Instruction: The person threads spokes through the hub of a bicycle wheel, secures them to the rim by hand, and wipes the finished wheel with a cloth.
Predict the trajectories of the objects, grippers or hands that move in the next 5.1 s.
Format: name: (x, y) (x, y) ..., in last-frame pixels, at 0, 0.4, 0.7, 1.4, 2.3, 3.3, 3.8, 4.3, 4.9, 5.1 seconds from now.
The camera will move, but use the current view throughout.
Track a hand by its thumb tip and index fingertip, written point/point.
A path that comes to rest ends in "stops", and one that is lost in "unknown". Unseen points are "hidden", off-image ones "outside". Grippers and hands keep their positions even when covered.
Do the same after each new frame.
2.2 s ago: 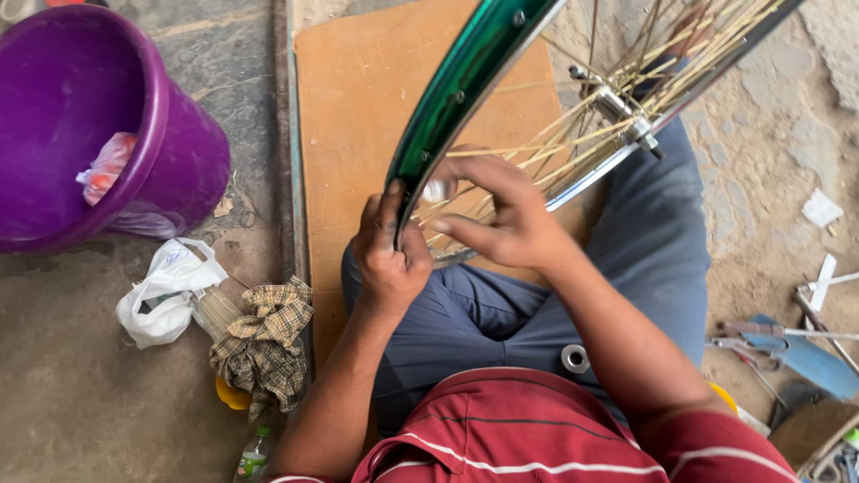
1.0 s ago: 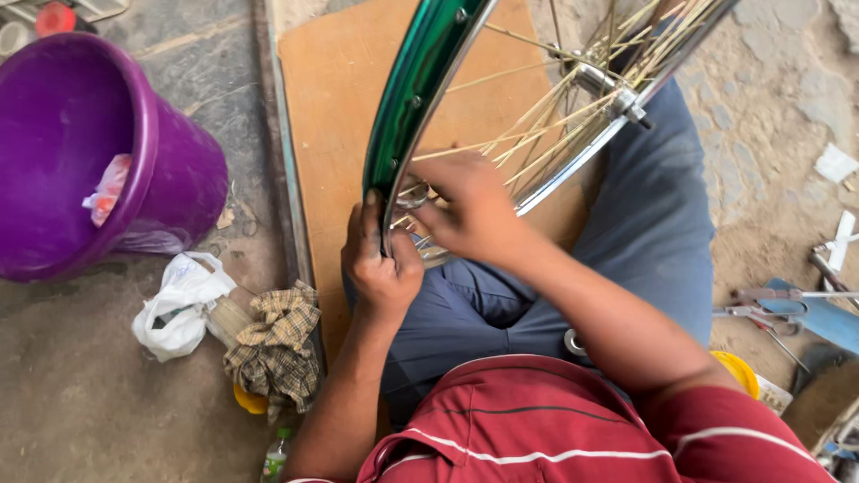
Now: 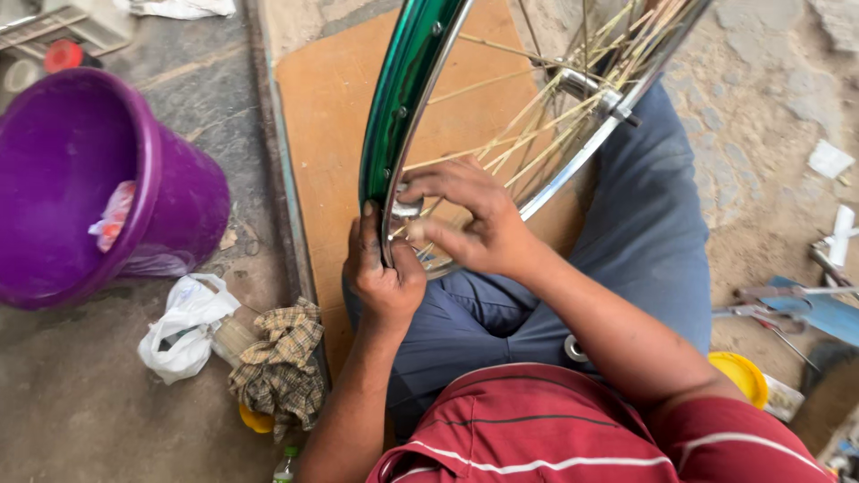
green-rimmed bicycle wheel: (577, 83) (576, 81) (577, 94) (570, 84) (560, 96) (560, 86) (562, 85) (573, 88) (572, 84) (568, 80)
round metal spoke wrench: (407, 205) (437, 186) (406, 206) (401, 198) (392, 211) (398, 200) (402, 209) (412, 211) (411, 202) (413, 200)
left hand: (388, 236)/(370, 199) (411, 234)/(386, 203) (401, 231)/(379, 196) (393, 228)/(368, 194) (388, 237)/(363, 204) (389, 231)/(364, 195) (396, 237)/(370, 200) (398, 239)/(373, 205) (398, 231)/(376, 195) (398, 228)/(376, 194)
right hand: (413, 233)/(409, 198) (437, 211)/(442, 182) (416, 210)/(409, 193) (416, 216)/(392, 175) (413, 239)/(405, 202) (406, 232)/(394, 199) (411, 235)/(405, 202) (410, 214)/(406, 186) (414, 212)/(398, 185) (411, 202)/(405, 165)

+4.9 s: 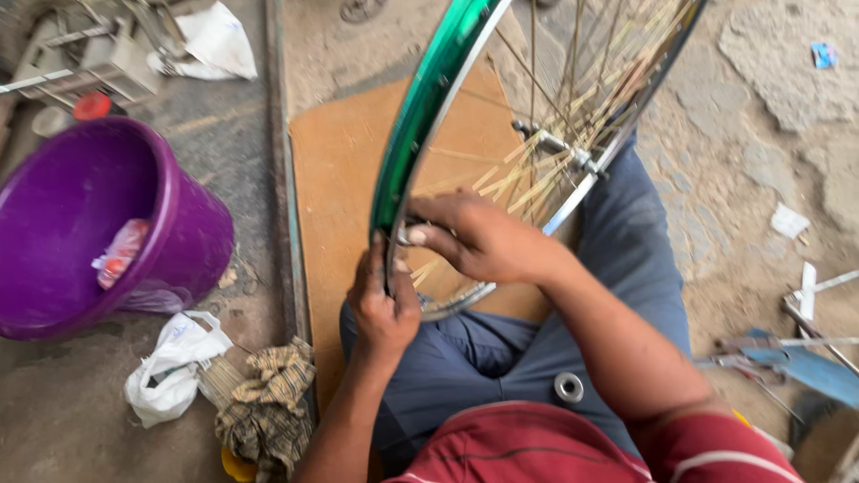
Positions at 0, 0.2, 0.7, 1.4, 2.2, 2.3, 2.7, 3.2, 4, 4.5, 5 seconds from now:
green-rimmed bicycle wheel: (550, 144) (547, 140) (544, 158) (534, 162) (528, 165) (525, 166) (531, 162) (534, 158) (529, 159) (535, 161) (546, 159)
round metal spoke wrench: (409, 235) (412, 235) (429, 213) (414, 213) (396, 228) (387, 227) (377, 232) (392, 238) stops
left hand: (396, 265)/(380, 230) (397, 263)/(379, 229) (391, 258)/(386, 208) (361, 260)/(359, 227) (364, 258)/(361, 219) (361, 260)/(356, 220) (364, 259)/(359, 223) (365, 267)/(358, 230) (366, 267)/(359, 229) (371, 272)/(362, 234) (365, 274)/(357, 232)
right hand: (412, 243)/(399, 220) (410, 237)/(406, 204) (415, 198)/(435, 193) (406, 230)/(404, 203) (393, 229)/(388, 217) (398, 257)/(389, 215) (398, 253)/(391, 234) (392, 236)/(388, 226) (395, 260)/(394, 223) (391, 264)/(387, 219) (385, 235)/(392, 221)

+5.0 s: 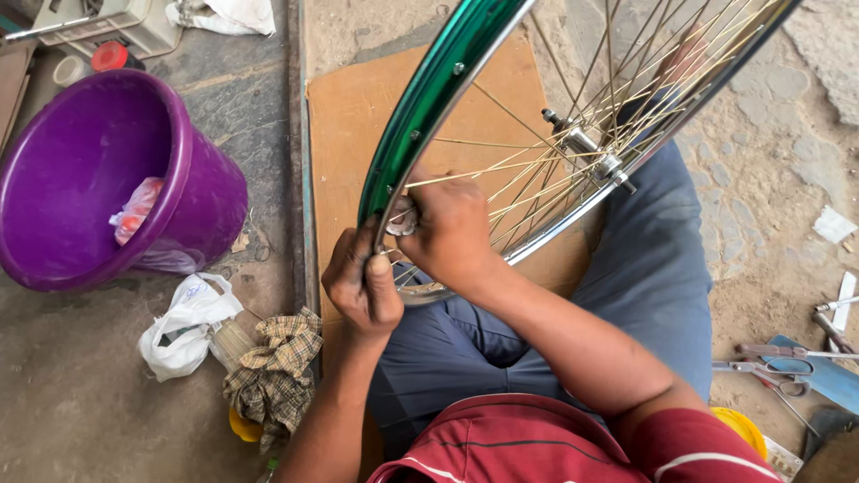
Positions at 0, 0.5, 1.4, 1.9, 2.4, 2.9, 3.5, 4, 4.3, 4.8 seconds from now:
round metal spoke wrench: (401, 219) (446, 199) (406, 242) (409, 246) (415, 245) (411, 241) (418, 248) (427, 253) stops
left hand: (378, 255)/(371, 209) (370, 247)/(364, 202) (365, 235)/(379, 216) (374, 233)/(388, 213) (376, 229)/(389, 210) (374, 230)/(388, 213) (384, 230)/(392, 210) (388, 241)/(396, 219) (396, 244)/(400, 221) (388, 244)/(398, 224)
right hand: (399, 213)/(408, 198) (441, 221)/(459, 177) (409, 262)/(401, 223) (418, 268)/(414, 236) (417, 258)/(406, 218) (414, 269)/(406, 223) (417, 257)/(421, 238) (424, 252)/(418, 227) (421, 238)/(434, 235) (423, 255)/(423, 220)

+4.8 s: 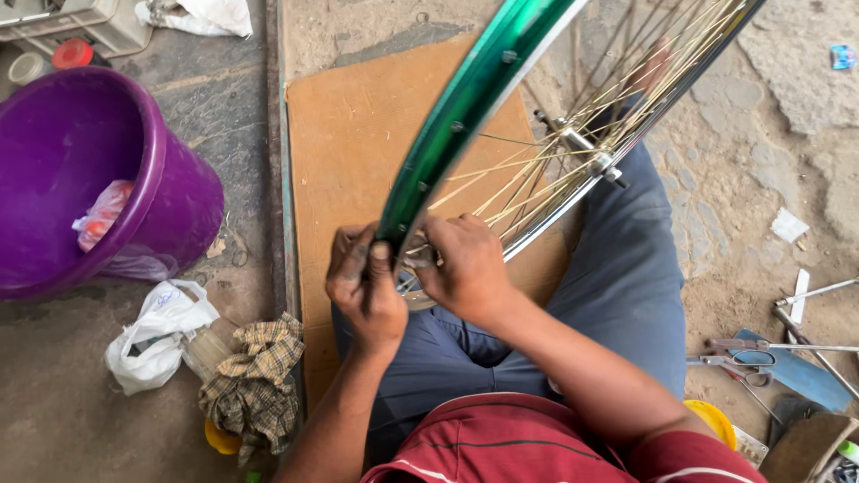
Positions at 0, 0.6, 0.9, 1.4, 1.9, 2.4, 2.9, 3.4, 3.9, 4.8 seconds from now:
green-rimmed bicycle wheel: (574, 138) (565, 143) (569, 131) (570, 114) (561, 148) (552, 140) (552, 152) (564, 144) (567, 155) (571, 145)
round metal spoke wrench: (420, 252) (425, 252) (423, 231) (485, 232) (400, 227) (395, 231) (385, 233) (400, 235) (398, 238) (406, 238)
left hand: (380, 242)/(389, 222) (383, 240)/(396, 226) (387, 221)/(395, 205) (437, 257)/(452, 266) (363, 225)/(355, 220) (357, 222)/(343, 195) (352, 223)/(334, 193) (364, 222)/(348, 188) stops
right hand: (413, 253)/(413, 218) (415, 261)/(424, 234) (418, 256)/(418, 209) (479, 240)/(497, 199) (407, 204)/(400, 227) (394, 200)/(395, 227) (405, 261)/(406, 244) (395, 238)/(386, 218) (424, 268)/(421, 249) (400, 259)/(396, 222)

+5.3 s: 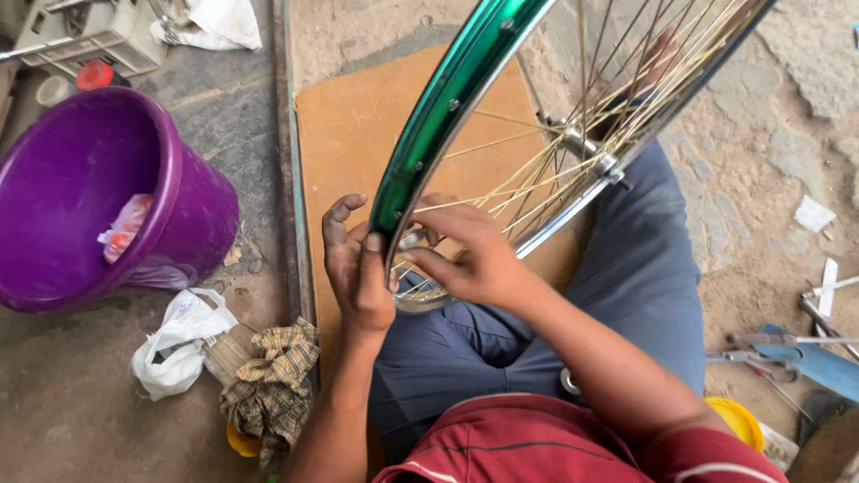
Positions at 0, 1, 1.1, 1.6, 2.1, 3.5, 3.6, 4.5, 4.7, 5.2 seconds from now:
green-rimmed bicycle wheel: (578, 142) (582, 142) (586, 140) (588, 141) (597, 122) (577, 148) (581, 145) (543, 174) (492, 206) (484, 209)
left hand: (371, 234)/(361, 195) (376, 235)/(367, 193) (382, 235)/(370, 193) (377, 229)/(366, 192) (402, 248)/(428, 253) (389, 217)/(404, 204) (389, 218)/(406, 203) (379, 190)/(389, 197) (368, 163)/(385, 189) (363, 192)/(396, 206)
right hand: (410, 259)/(405, 219) (424, 269)/(415, 233) (415, 248)/(403, 228) (411, 271)/(414, 217) (464, 221)/(455, 204) (425, 242)/(428, 211) (418, 230)/(414, 210) (438, 246)/(435, 220) (486, 305)/(474, 294) (515, 304)/(501, 297)

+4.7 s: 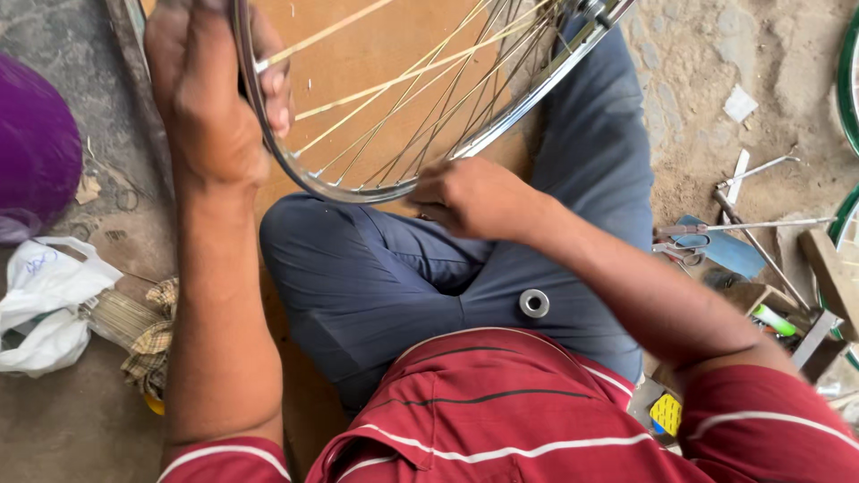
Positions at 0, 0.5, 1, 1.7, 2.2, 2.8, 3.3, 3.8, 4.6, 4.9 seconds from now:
green-rimmed bicycle wheel: (429, 74) (419, 76) outside outside outside outside outside outside outside outside
round metal spoke wrench: hidden hidden (451, 211) (391, 117) (380, 120) (385, 109) (401, 108) (399, 103) (403, 113) (406, 109)
left hand: outside/(254, 48) (205, 49)/(279, 78) (224, 118)/(296, 127) (263, 144)/(314, 138) (258, 157)/(316, 159) (257, 163)/(320, 174) (267, 170)/(324, 178) (267, 172)/(326, 180) (266, 180)/(324, 185) (264, 180)/(319, 180)
right hand: (427, 214)/(412, 202) (454, 203)/(439, 197) (443, 215)/(434, 211) (400, 158)/(391, 79) (370, 159)/(397, 84) (384, 152)/(389, 76) (380, 155)/(417, 61) (373, 150)/(412, 57) (381, 149)/(419, 80) (380, 148)/(419, 81)

